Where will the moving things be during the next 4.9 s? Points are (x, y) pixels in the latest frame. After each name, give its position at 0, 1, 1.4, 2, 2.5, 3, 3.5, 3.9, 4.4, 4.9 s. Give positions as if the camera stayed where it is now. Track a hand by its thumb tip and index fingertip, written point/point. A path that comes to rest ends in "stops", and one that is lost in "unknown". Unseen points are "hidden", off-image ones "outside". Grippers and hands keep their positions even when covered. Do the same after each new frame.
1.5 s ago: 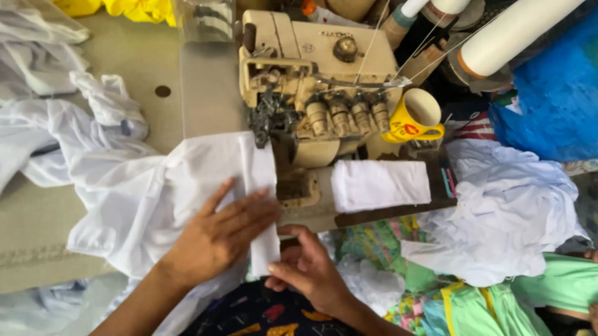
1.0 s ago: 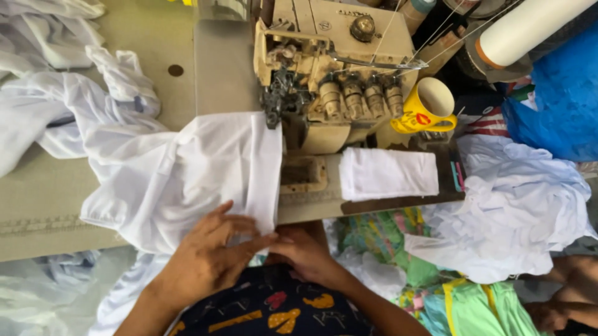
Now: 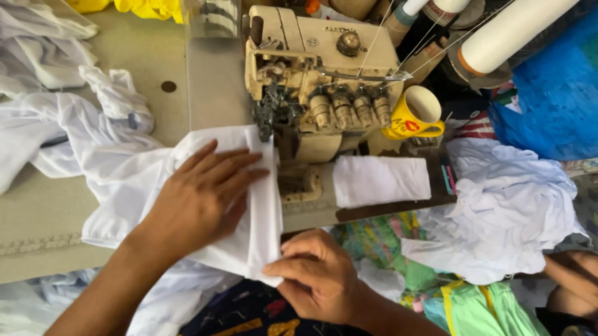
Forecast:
white garment: (173, 196) (180, 183) (187, 166) (186, 175) (213, 207) (236, 251) (143, 319) (164, 306) stops
white garment: (65, 129) (65, 129) (65, 129) (65, 129) (65, 129) (74, 125) outside (128, 170) (121, 181) (113, 197)
white fabric cuff strip: (264, 205) (269, 181) (266, 151) (229, 73) hidden hidden hidden hidden hidden hidden
left hand: (246, 196)/(266, 172) (259, 195)/(279, 186) (250, 197)/(264, 192) (242, 121)/(248, 109) (283, 189)/(292, 168) (108, 177)/(118, 154) outside (52, 38)/(56, 40) (112, 242)/(81, 223) (80, 227)/(79, 217)
right hand: (280, 270)/(267, 267) (279, 254)/(270, 256) (274, 203)/(267, 197) (297, 186)/(300, 179) (299, 218)/(305, 179) (241, 290)/(245, 278) outside/(134, 297) (170, 299)/(157, 273) (230, 231)/(227, 219) (231, 237)/(225, 225)

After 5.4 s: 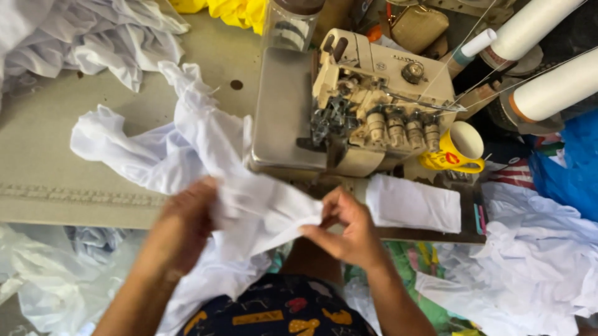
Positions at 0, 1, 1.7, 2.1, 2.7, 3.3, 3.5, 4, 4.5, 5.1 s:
white garment: (238, 191) (220, 151) (235, 198) (230, 185) (239, 175) stops
white fabric cuff strip: hidden hidden hidden (417, 199) (417, 199) (421, 201) (421, 205) (421, 202) (451, 190) (422, 205)
left hand: (214, 186)/(219, 194) (171, 47)/(149, 20) (289, 163)/(299, 147) (317, 170)/(323, 157) (378, 212)/(400, 198) (391, 218)/(395, 210) (389, 204)/(395, 195) (394, 197)/(412, 186) (416, 201)/(428, 196) (383, 210)/(401, 204)
right hand: (305, 229)/(322, 215) (308, 232)/(319, 227) (279, 290)/(276, 290) (305, 270)/(298, 268) (432, 223)/(436, 211) (427, 227)/(433, 213) (428, 226)/(435, 212) (429, 220)/(440, 209) (493, 201)/(489, 190) (457, 213)/(455, 204)

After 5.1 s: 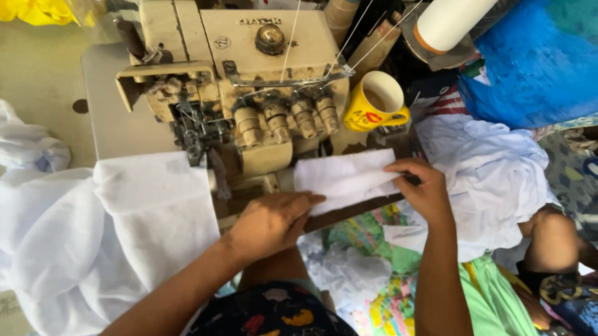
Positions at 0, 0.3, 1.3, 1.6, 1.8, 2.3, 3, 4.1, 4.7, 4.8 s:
white garment: (107, 243) (107, 243) (88, 269) (98, 258) (97, 251) (109, 245) (104, 243) (99, 252) (97, 236) (95, 234)
white fabric cuff strip: (350, 187) (349, 190) (196, 230) (197, 252) (196, 238) (177, 247) (186, 239) (193, 256) (190, 227) (190, 219)
left hand: (307, 211)/(324, 199) (300, 214)/(318, 196) (184, 177)/(171, 155) (196, 215)/(194, 175) (213, 222)/(203, 171) (170, 335)/(192, 301) outside/(203, 321) (189, 231)/(197, 204) (187, 258)/(208, 228) (191, 295)/(209, 244)
right hand: (393, 177)/(388, 169) (390, 190)/(383, 182) (206, 277)/(211, 249) (207, 297)/(213, 291) (209, 286)/(213, 255) (232, 297)/(236, 290) (227, 314)/(245, 296) outside (208, 307)/(200, 311) (212, 287)/(204, 292)

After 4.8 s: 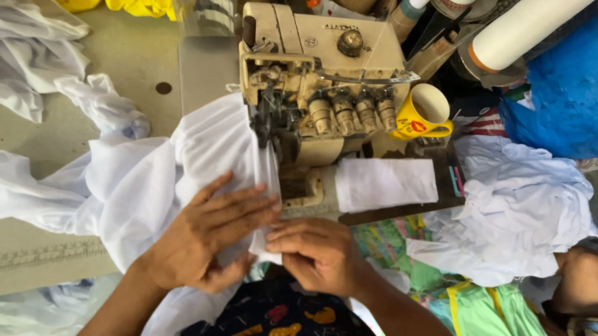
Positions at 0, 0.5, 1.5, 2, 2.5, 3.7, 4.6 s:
white garment: (173, 191) (163, 161) (151, 187) (113, 216) (150, 255) (161, 229) (181, 209)
white fabric cuff strip: (266, 182) (233, 100) hidden hidden hidden hidden hidden
left hand: (256, 250)/(277, 208) (241, 163)/(253, 157) (220, 169)/(238, 132) (64, 174)/(32, 112) (245, 203)/(244, 178) (272, 193)/(266, 152) (350, 207)/(367, 197)
right hand: (274, 247)/(269, 248) (270, 168)/(269, 157) (232, 251)/(234, 213) (297, 225)/(298, 220) (266, 188)/(260, 185) (258, 290)/(250, 265) (404, 204)/(409, 191)

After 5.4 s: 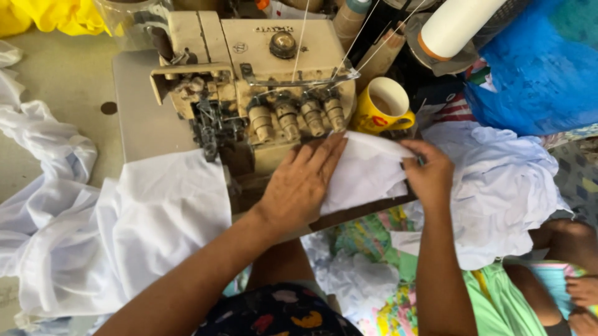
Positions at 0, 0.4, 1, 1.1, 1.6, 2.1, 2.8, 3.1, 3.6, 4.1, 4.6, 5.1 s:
white garment: (126, 233) (126, 233) (126, 233) (126, 233) (126, 233) (105, 260) (123, 242) (137, 235) (130, 235) (119, 249) (110, 246) (104, 231)
white fabric cuff strip: (369, 159) (365, 191) (359, 181) (362, 178) (261, 218) (219, 226) (223, 221) (219, 210) (219, 215) (208, 230) (213, 242) (212, 213)
left hand: (319, 181)/(345, 139) (325, 216)/(337, 209) (327, 185)/(327, 176) (328, 185)/(328, 177) (232, 184)/(239, 169) (204, 183)/(206, 172) (203, 247)/(227, 227) (189, 305)/(210, 274) (215, 311)/(228, 294) outside/(217, 318) (196, 222)/(215, 201) (205, 217)/(219, 217)
right hand: (406, 157)/(403, 143) (413, 196)/(403, 184) (397, 178)/(401, 168) (395, 180)/(398, 168) (290, 260)/(296, 239) (224, 277)/(235, 280) (238, 288)/(249, 265) (234, 278)/(237, 268) (244, 297)/(258, 276) (227, 307)/(217, 311) outside (221, 291)/(205, 300)

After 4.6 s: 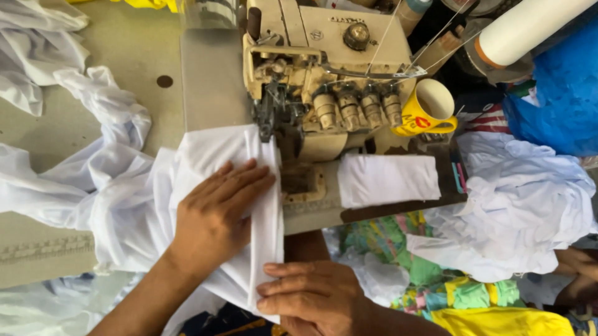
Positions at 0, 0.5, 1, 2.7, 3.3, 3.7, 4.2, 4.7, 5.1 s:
white garment: (178, 205) (177, 190) (183, 177) (181, 306) outside stops
white garment: (37, 191) (37, 191) (37, 191) (20, 199) outside (172, 261) (187, 251) (167, 287) (103, 214)
white fabric cuff strip: (267, 215) (269, 187) (263, 154) hidden hidden hidden hidden hidden hidden
left hand: (251, 194)/(272, 176) (262, 190)/(276, 191) (258, 222)/(265, 205) (89, 205)/(74, 199) (159, 296)/(181, 285) (221, 212)/(212, 206) (175, 227)/(194, 229) (198, 281)/(191, 254) outside
right hand: (273, 306)/(261, 301) (277, 260)/(264, 266) (272, 215)/(265, 213) outside/(212, 317) (175, 303)/(160, 248) (245, 236)/(242, 218) (256, 224)/(278, 203) (253, 246)/(253, 236) (283, 221)/(310, 219)

